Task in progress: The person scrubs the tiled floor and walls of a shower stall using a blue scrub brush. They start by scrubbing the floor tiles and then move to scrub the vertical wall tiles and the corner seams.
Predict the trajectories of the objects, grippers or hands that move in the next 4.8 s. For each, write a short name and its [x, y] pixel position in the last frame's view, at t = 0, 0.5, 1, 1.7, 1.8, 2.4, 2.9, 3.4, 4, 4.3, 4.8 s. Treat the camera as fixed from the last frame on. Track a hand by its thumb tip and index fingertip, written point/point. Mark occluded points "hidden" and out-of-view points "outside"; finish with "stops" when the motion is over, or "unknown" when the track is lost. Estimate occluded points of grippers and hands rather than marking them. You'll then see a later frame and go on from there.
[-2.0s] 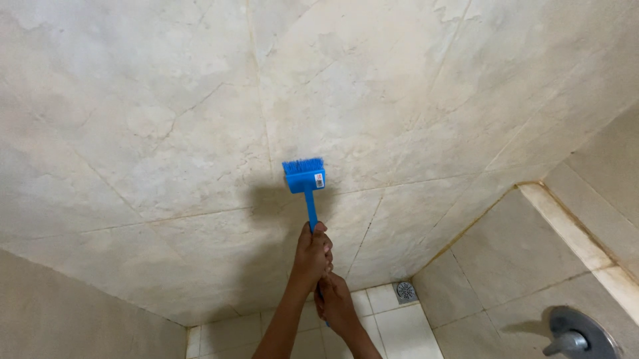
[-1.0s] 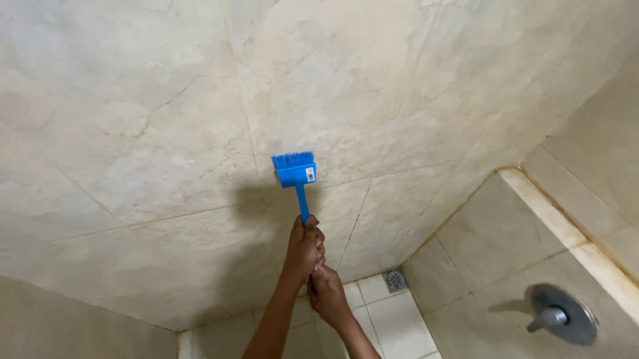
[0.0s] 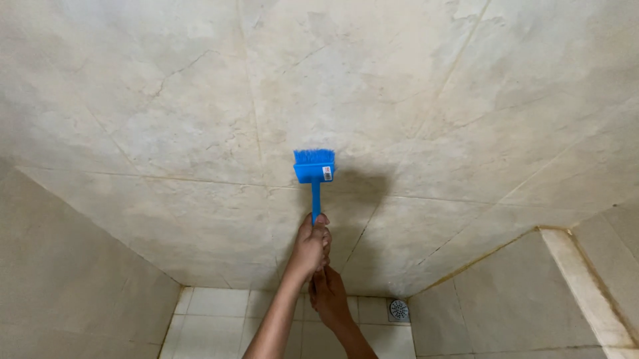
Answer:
blue long-handled scrub brush: [316, 200] [321, 198] [321, 199] [324, 198] [324, 199] [327, 199] [331, 199] [335, 202] [343, 205] [345, 204] [350, 206]
left hand: [321, 217]/[327, 225] [326, 215]/[330, 226] [325, 218]/[330, 227] [328, 216]/[333, 226] [329, 217]/[334, 227] [332, 218]/[337, 227] [335, 220]/[339, 228] [340, 220]/[344, 229] [348, 225]/[351, 232] [350, 224]/[355, 231] [356, 225]/[359, 233]
right hand: [319, 265]/[312, 280] [320, 266]/[311, 280] [320, 265]/[310, 277] [323, 265]/[313, 281] [324, 266]/[314, 279] [325, 266]/[315, 282] [331, 266]/[319, 282] [334, 267]/[323, 283] [338, 271]/[329, 287] [342, 271]/[331, 289] [345, 273]/[335, 287]

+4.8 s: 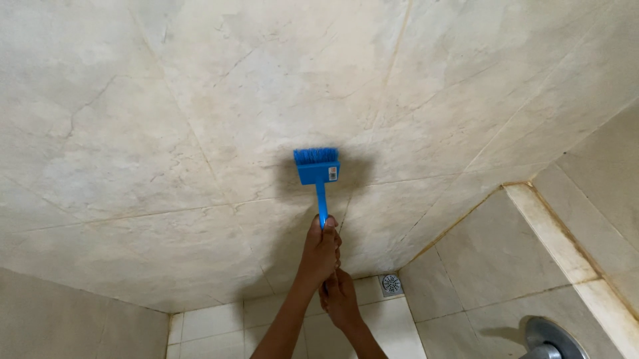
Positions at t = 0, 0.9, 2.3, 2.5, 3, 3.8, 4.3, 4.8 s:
blue long-handled scrub brush: [323, 201] [325, 200] [327, 204] [328, 203] [325, 204] [328, 206] [330, 205] [337, 205]
left hand: [332, 220]/[336, 227] [334, 219]/[340, 228] [336, 222]/[339, 231] [336, 220]/[340, 231] [335, 221]/[339, 230] [337, 221]/[341, 232] [340, 222]/[344, 230] [347, 223]/[349, 231]
right hand: [330, 268]/[323, 284] [332, 267]/[323, 283] [333, 270]/[325, 287] [333, 268]/[325, 287] [333, 269]/[325, 287] [335, 268]/[327, 286] [338, 269]/[330, 285] [343, 269]/[335, 288]

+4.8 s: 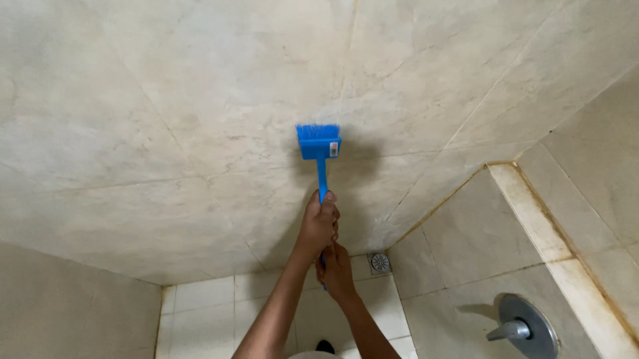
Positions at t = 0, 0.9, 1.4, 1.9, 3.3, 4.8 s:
blue long-handled scrub brush: [323, 177] [330, 180] [337, 182] [347, 178] [369, 176] [380, 180]
left hand: [331, 195]/[334, 202] [336, 198]/[340, 207] [342, 199]/[346, 206] [356, 193]/[357, 204] [379, 191]/[378, 203] [390, 193]/[387, 206]
right hand: [329, 241]/[321, 259] [333, 244]/[323, 260] [338, 243]/[327, 262] [352, 240]/[342, 256] [369, 240]/[360, 254] [379, 239]/[369, 254]

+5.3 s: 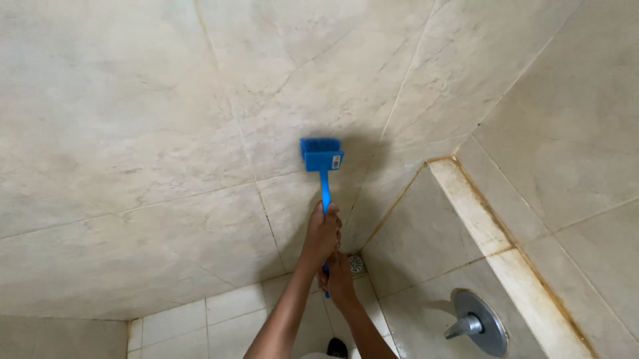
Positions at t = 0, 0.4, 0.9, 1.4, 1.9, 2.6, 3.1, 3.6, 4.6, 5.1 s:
blue long-handled scrub brush: [326, 189] [337, 186] [346, 184] [354, 182] [356, 186] [355, 189] [382, 178] [396, 179] [421, 212] [420, 225]
left hand: [335, 204]/[335, 215] [347, 200]/[346, 213] [359, 198]/[360, 207] [364, 197]/[367, 205] [363, 203]/[364, 212] [362, 208]/[365, 216] [388, 195]/[389, 202] [403, 195]/[404, 203] [419, 227]/[422, 230] [419, 241]/[428, 246]
right hand: [333, 248]/[323, 268] [343, 245]/[334, 262] [358, 242]/[352, 265] [358, 244]/[348, 261] [355, 245]/[343, 265] [352, 250]/[342, 268] [376, 235]/[362, 251] [395, 236]/[382, 253] [402, 257]/[387, 268] [394, 268]/[376, 274]

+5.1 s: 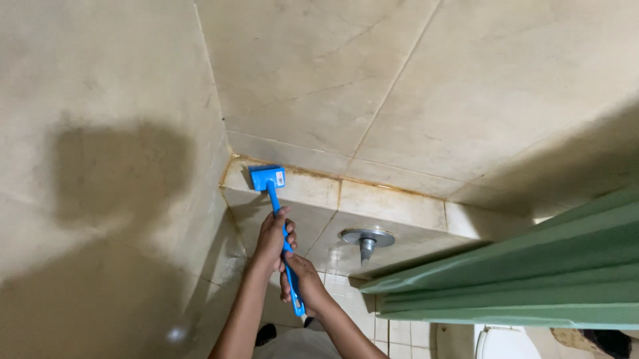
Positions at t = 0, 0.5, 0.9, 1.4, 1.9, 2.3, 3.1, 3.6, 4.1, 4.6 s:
blue long-handled scrub brush: [276, 202] [277, 194] [280, 189] [277, 193] [278, 194] [282, 192] [290, 194] [294, 195] stops
left hand: [283, 214]/[290, 211] [288, 201]/[290, 208] [289, 196]/[291, 205] [287, 198]/[290, 204] [289, 200]/[292, 208] [293, 199]/[295, 207] [301, 200]/[302, 207] [303, 200]/[304, 208] stops
right hand: [291, 252]/[283, 269] [302, 245]/[294, 256] [305, 237]/[298, 250] [305, 238]/[301, 253] [306, 241]/[303, 255] [308, 240]/[304, 256] [312, 244]/[306, 260] stops

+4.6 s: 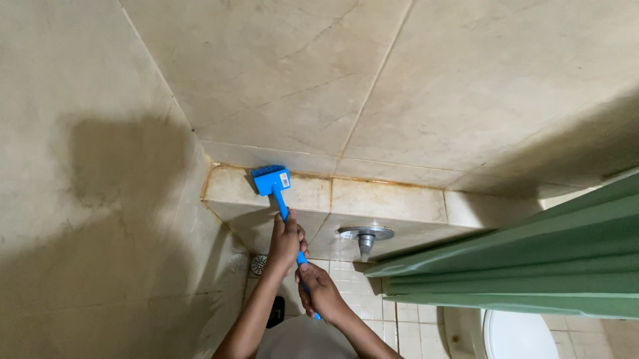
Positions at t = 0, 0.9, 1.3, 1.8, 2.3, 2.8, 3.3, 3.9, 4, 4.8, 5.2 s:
blue long-handled scrub brush: [282, 204] [286, 207] [290, 209] [294, 206] [298, 206] [298, 204] [297, 203] [298, 200] stops
left hand: [293, 213]/[295, 221] [297, 214]/[299, 223] [301, 217]/[304, 222] [305, 214]/[306, 222] [309, 214]/[309, 223] [308, 212]/[309, 221] [308, 212]/[310, 219] [308, 209]/[311, 215] stops
right hand: [305, 265]/[298, 282] [308, 267]/[302, 284] [310, 269]/[304, 286] [312, 268]/[305, 285] [315, 265]/[307, 283] [316, 262]/[308, 280] [317, 261]/[309, 278] [317, 257]/[310, 274] [317, 259]/[311, 275] [320, 256]/[314, 272] [321, 254]/[314, 270]

